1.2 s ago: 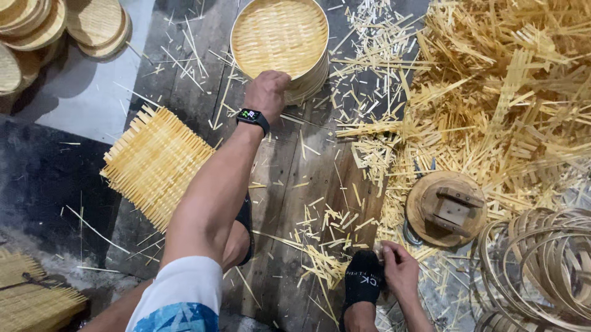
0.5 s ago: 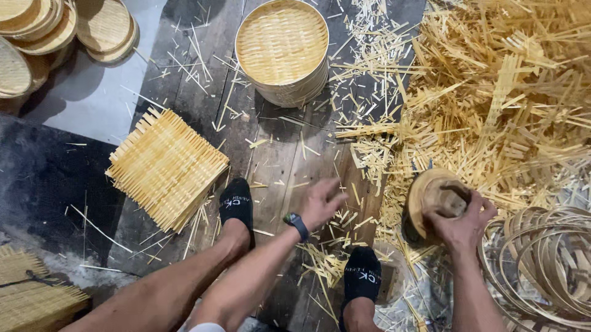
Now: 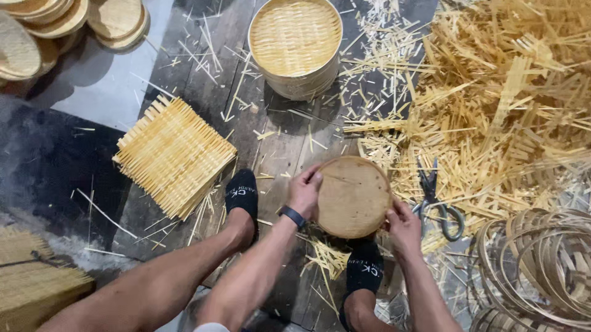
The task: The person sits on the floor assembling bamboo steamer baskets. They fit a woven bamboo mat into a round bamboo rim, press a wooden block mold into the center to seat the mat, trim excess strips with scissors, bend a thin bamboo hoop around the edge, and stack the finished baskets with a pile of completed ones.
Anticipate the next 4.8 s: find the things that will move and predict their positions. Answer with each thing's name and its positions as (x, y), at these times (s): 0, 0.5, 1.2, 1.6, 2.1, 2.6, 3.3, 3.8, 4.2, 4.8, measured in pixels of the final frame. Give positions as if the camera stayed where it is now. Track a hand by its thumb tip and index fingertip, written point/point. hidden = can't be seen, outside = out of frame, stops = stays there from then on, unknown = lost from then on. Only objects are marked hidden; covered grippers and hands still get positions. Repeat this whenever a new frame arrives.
square woven bamboo mat: (174, 156) (172, 147) (343, 193) (343, 201) (349, 204) stops
thin bamboo hoop: hidden hidden hidden hidden hidden (582, 281) outside outside outside outside
left hand: (323, 173)/(322, 163) (207, 178)/(198, 170) (335, 249)/(346, 233) (300, 193)/(293, 187) (285, 185)/(264, 167) (281, 176)/(259, 154) (407, 293)/(435, 299) (409, 276)/(433, 274) (440, 259)/(446, 247) (538, 226)/(464, 231)
right hand: (390, 205)/(388, 195) (380, 230)/(376, 227) (379, 212)/(382, 205) (373, 219)/(376, 212) (511, 271)/(533, 279) (579, 255)/(576, 250) (396, 297)/(395, 292) outside outside outside

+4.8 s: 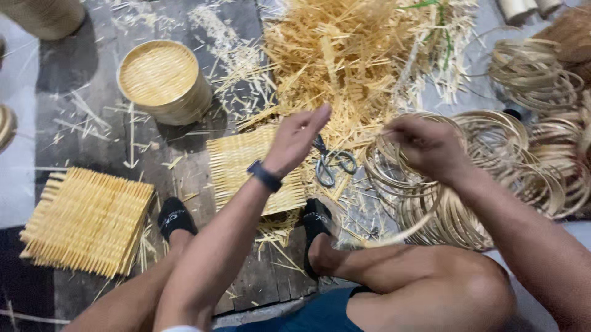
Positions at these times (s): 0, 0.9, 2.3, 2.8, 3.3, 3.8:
thin bamboo hoop: (392, 192) (277, 173) (260, 177) (260, 179) stops
left hand: (331, 107)/(315, 138) (228, 138)/(235, 149) (221, 179)/(218, 176) (225, 187)/(220, 186) (225, 188)/(220, 189) (226, 188)/(223, 190)
right hand: (391, 138)/(390, 131) (313, 120)/(301, 135) (292, 163)/(295, 158) (293, 165)/(294, 160) (290, 166)/(294, 163) (295, 168)/(298, 166)

